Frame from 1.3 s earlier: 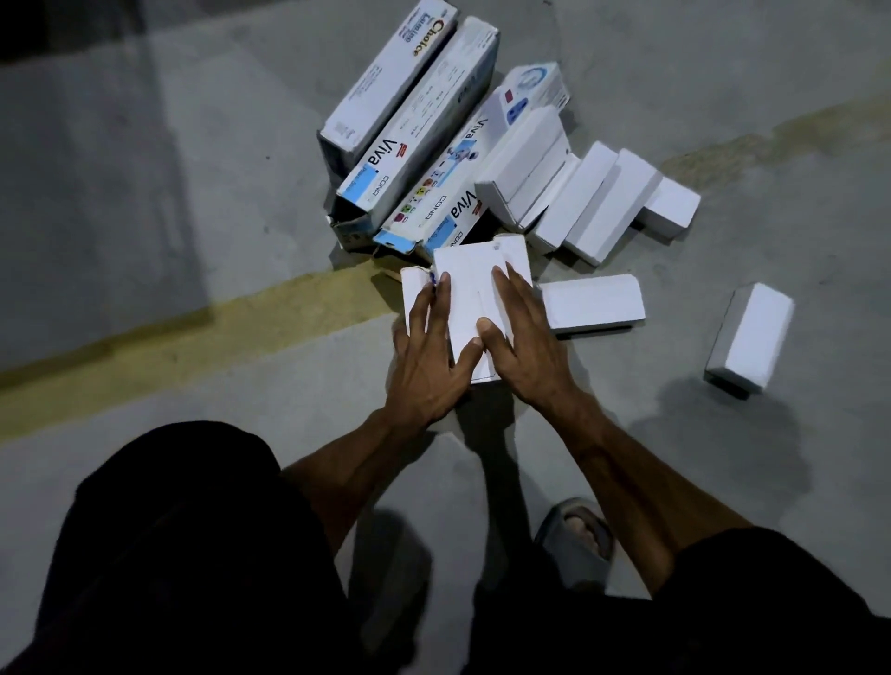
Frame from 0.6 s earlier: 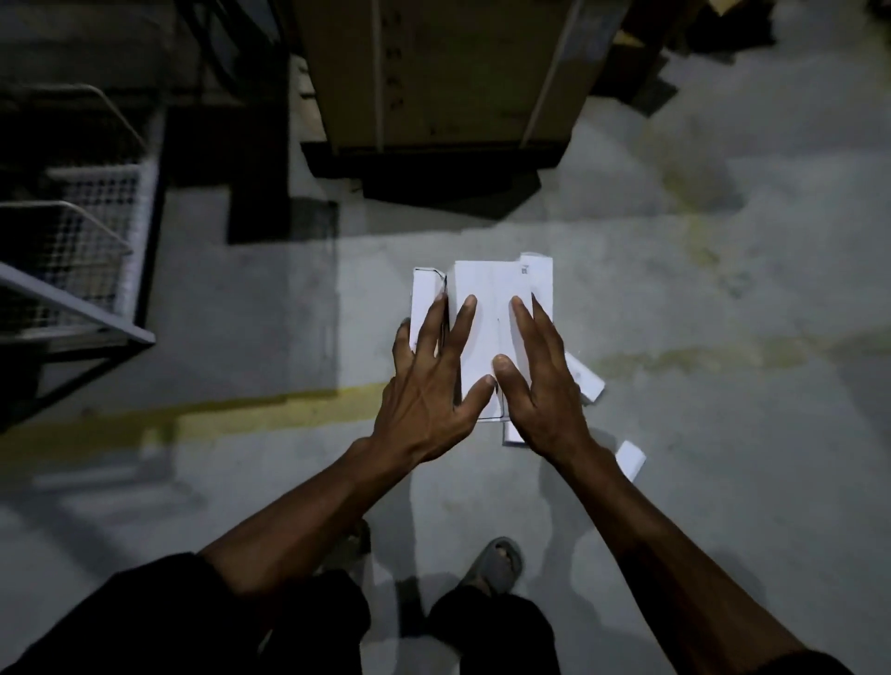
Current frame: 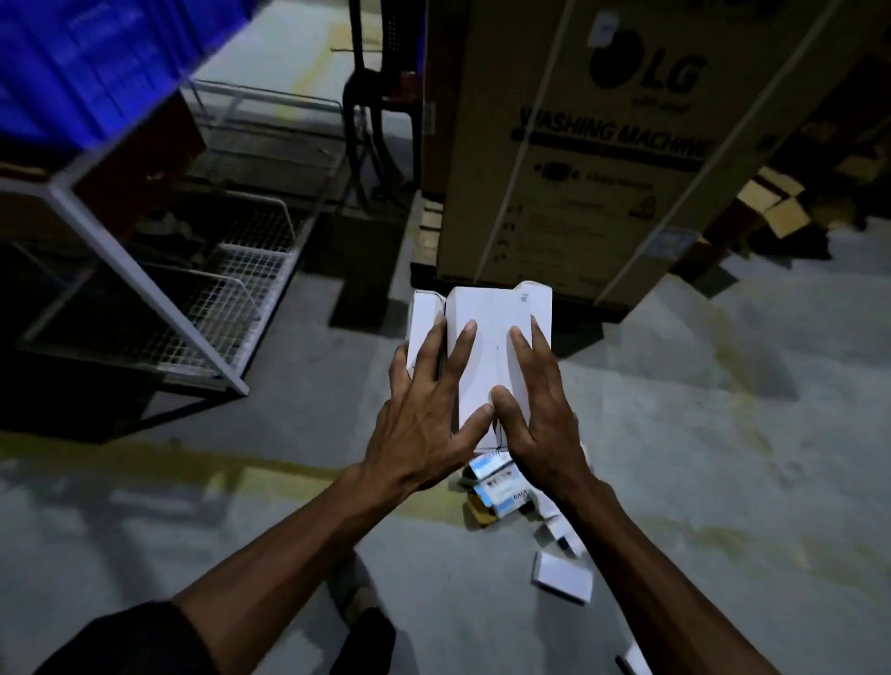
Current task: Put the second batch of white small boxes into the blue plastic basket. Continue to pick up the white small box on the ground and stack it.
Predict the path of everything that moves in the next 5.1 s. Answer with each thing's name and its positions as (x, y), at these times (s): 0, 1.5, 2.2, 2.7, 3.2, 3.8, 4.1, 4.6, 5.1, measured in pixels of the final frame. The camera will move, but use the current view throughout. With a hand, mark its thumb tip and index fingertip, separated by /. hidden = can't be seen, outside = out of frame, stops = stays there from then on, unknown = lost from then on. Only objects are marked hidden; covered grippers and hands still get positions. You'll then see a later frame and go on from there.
bunch of small white boxes: (483, 359) (285, 3) outside outside outside outside outside hidden hidden
left hand: (491, 404)/(463, 323) (305, 23)/outside outside outside outside outside (321, 56)/(324, 45) (452, 214)/(469, 199) (467, 342)/(491, 323)
right hand: (497, 386)/(519, 329) (306, 16)/outside outside outside outside outside (348, 66)/(352, 64) (472, 231)/(480, 233) (504, 370)/(511, 374)

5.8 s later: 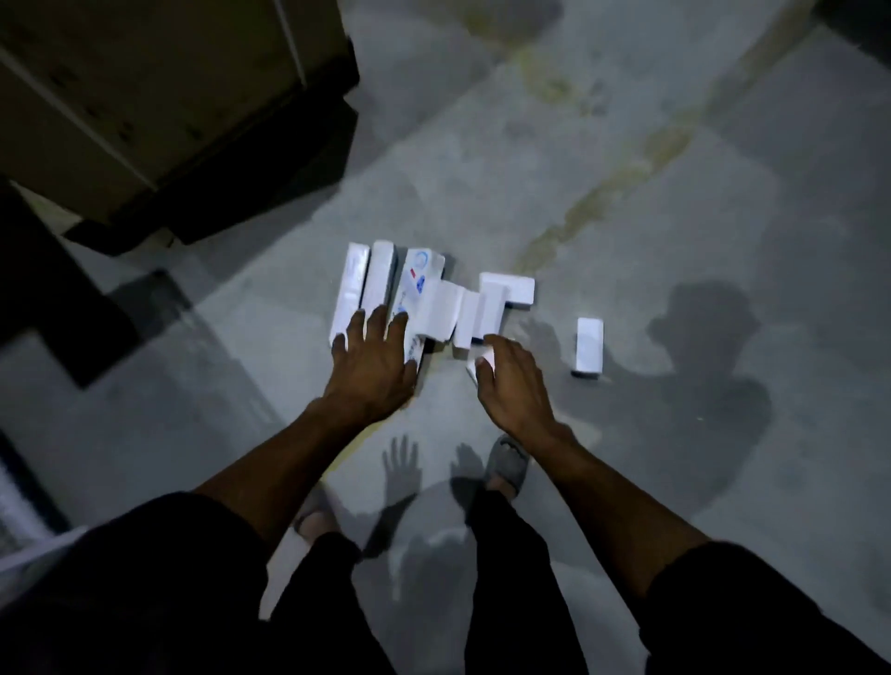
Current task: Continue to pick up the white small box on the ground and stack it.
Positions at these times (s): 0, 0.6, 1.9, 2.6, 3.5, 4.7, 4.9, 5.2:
small white box: (466, 319) (466, 319) (457, 354) (451, 374) stops
small white box: (490, 310) (490, 310) (490, 310) (489, 306) (484, 308) (482, 346) (480, 354) (477, 362)
small white box: (439, 309) (439, 309) (439, 309) (434, 311) (441, 306) (425, 346) (429, 355) (430, 360)
left hand: (415, 360)/(396, 318) (469, 389)/(460, 362) (467, 387)/(464, 372) (444, 350)/(429, 335) (445, 329)/(424, 317) (439, 376)/(414, 365) (444, 387)/(420, 373) (445, 395)/(419, 373)
right hand: (484, 364)/(488, 343) (495, 382)/(493, 357) (473, 367)/(495, 346) (475, 336)/(486, 333) (478, 327)/(498, 325) (476, 373)/(493, 361) (468, 372)/(487, 368) (461, 388)/(480, 364)

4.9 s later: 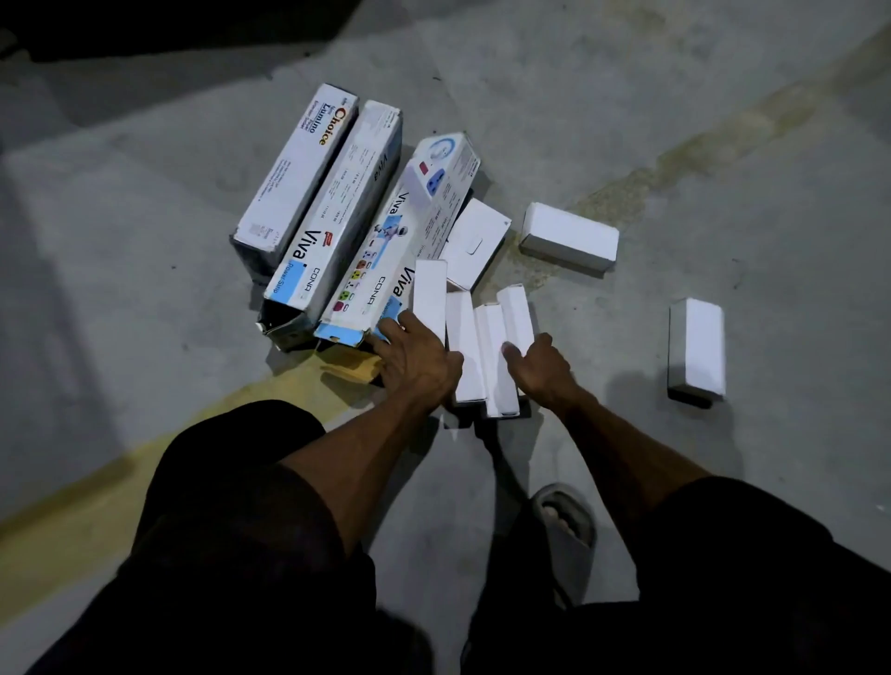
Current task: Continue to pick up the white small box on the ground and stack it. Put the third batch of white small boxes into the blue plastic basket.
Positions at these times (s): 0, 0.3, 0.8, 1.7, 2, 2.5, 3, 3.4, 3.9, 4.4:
small white box: (496, 359) (491, 357) (470, 359) (480, 359) (479, 356) (481, 350) (476, 349) (491, 304) hidden hidden
small white box: (465, 347) (460, 346) (439, 350) (448, 348) (449, 348) (447, 343) (451, 342) (460, 285) hidden hidden
small white box: (517, 328) (514, 335) (495, 334) (504, 325) (503, 322) (508, 315) (504, 312) (522, 255) hidden hidden
small white box: (430, 303) (429, 319) (406, 323) (415, 329) (416, 328) (415, 327) (418, 323) (415, 270) hidden hidden
left hand: (454, 359)/(409, 324) (452, 379)/(407, 327) (431, 395)/(375, 330) (463, 359)/(389, 307) (475, 362)/(440, 301) (476, 371)/(459, 313) (485, 386)/(464, 313) (497, 340)/(470, 253) unknown
right hand: (503, 343)/(534, 348) (484, 372)/(523, 337) (470, 370)/(506, 327) (473, 335)/(514, 301) (474, 350)/(499, 309) (468, 350)/(481, 309) (462, 355)/(475, 309) (485, 296)/(486, 265) unknown

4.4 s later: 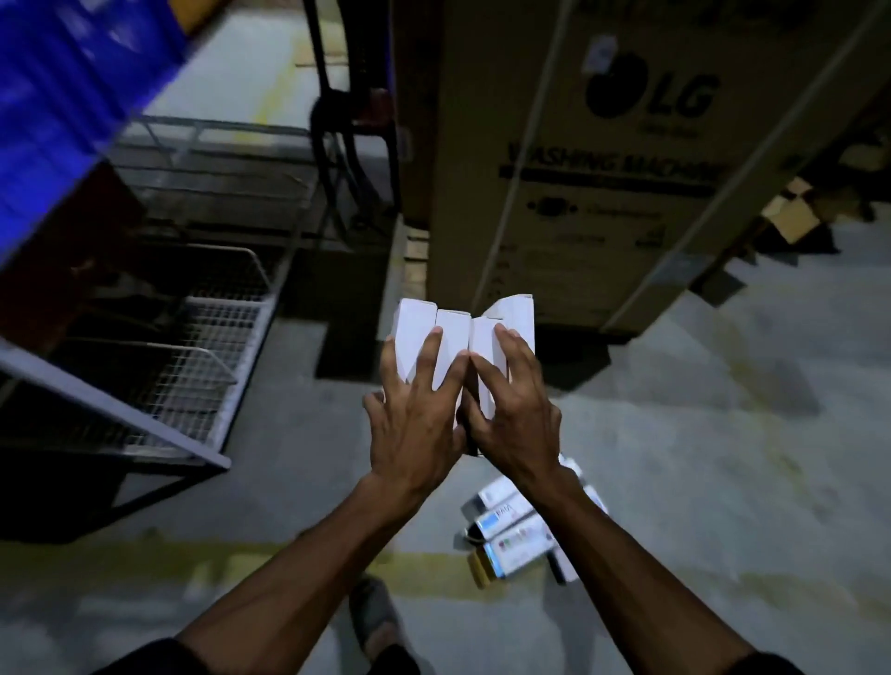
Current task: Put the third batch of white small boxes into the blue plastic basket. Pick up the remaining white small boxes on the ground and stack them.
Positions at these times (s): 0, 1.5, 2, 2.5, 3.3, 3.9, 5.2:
small white box: (484, 369) outside outside hidden hidden hidden hidden
small white box: (451, 359) outside outside hidden hidden hidden hidden
small white box: (515, 331) outside (52, 5) outside outside hidden hidden
small white box: (414, 344) outside outside hidden hidden hidden hidden
left hand: (467, 427)/(461, 355) outside outside outside (242, 100)/(237, 82) (399, 302)/(413, 277) outside
right hand: (469, 388)/(473, 355) outside outside outside (259, 95)/(261, 95) (424, 316)/(434, 309) outside

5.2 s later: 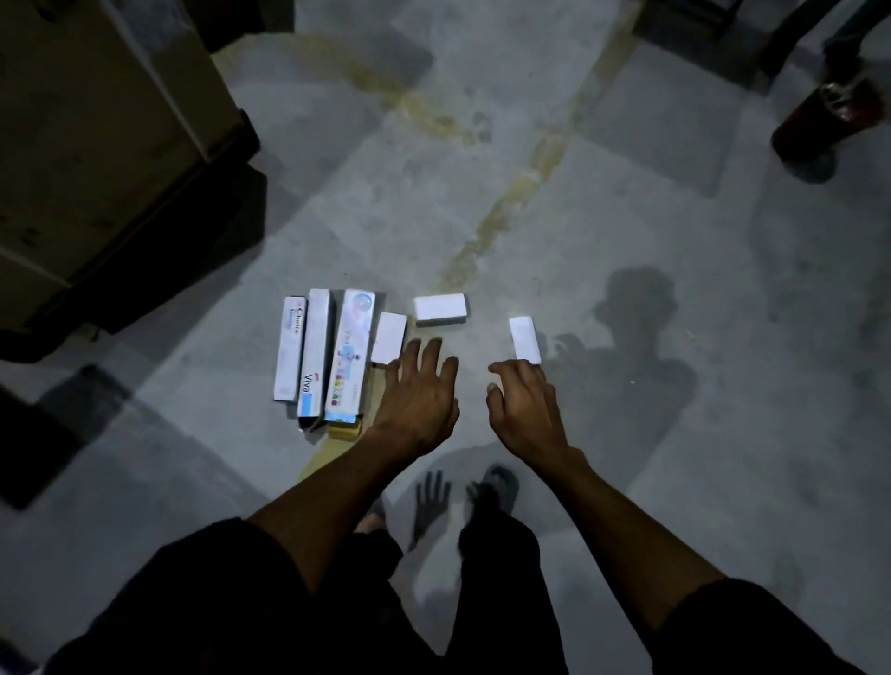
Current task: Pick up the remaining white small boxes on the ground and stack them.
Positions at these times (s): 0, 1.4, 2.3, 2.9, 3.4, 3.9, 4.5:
small white box with slot: (388, 338) (388, 338) (392, 331) (396, 344) (398, 360) (386, 350) (388, 348)
small white box: (525, 340) (523, 338) (438, 365) (436, 369) (427, 366) (401, 346) (404, 345)
small white box: (440, 309) (440, 309) (440, 309) (440, 309) (440, 309) (440, 309) (439, 346)
left hand: (455, 396)/(449, 354) (481, 356)/(478, 333) (413, 356)/(401, 338) (402, 385)/(398, 370) (407, 382)/(378, 363) (414, 359)/(384, 344) (421, 362)/(394, 340)
right hand: (496, 388)/(494, 373) (506, 360)/(513, 338) (439, 371)/(454, 351) (428, 378)/(449, 365) (421, 377)/(442, 360) (414, 349)/(412, 343) (429, 332)/(435, 313)

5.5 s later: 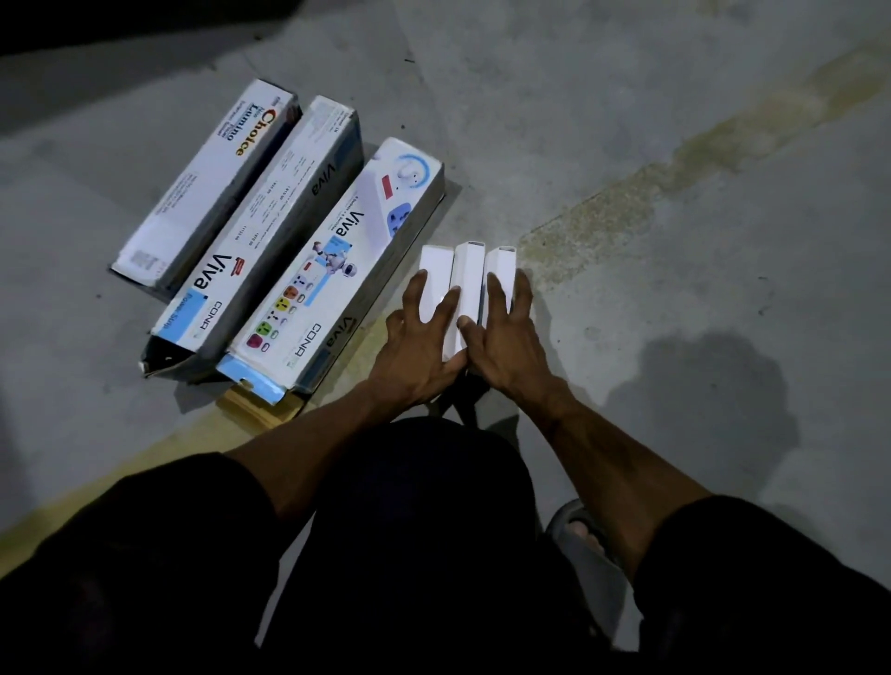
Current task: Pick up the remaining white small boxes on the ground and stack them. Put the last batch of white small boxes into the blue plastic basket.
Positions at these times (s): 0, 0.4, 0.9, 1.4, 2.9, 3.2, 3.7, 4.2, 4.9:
small white box with slot: (436, 295) (439, 288) (428, 128) hidden hidden hidden hidden hidden hidden
small white box: (465, 296) (469, 297) (492, 130) hidden hidden hidden hidden hidden hidden
small white box: (500, 292) (505, 290) (550, 124) hidden hidden hidden hidden hidden hidden
left hand: (475, 349)/(451, 289) (480, 370)/(458, 288) (511, 276)/(467, 153) unknown
right hand: (462, 315)/(492, 276) (476, 321)/(486, 283) (517, 182)/(501, 113) unknown

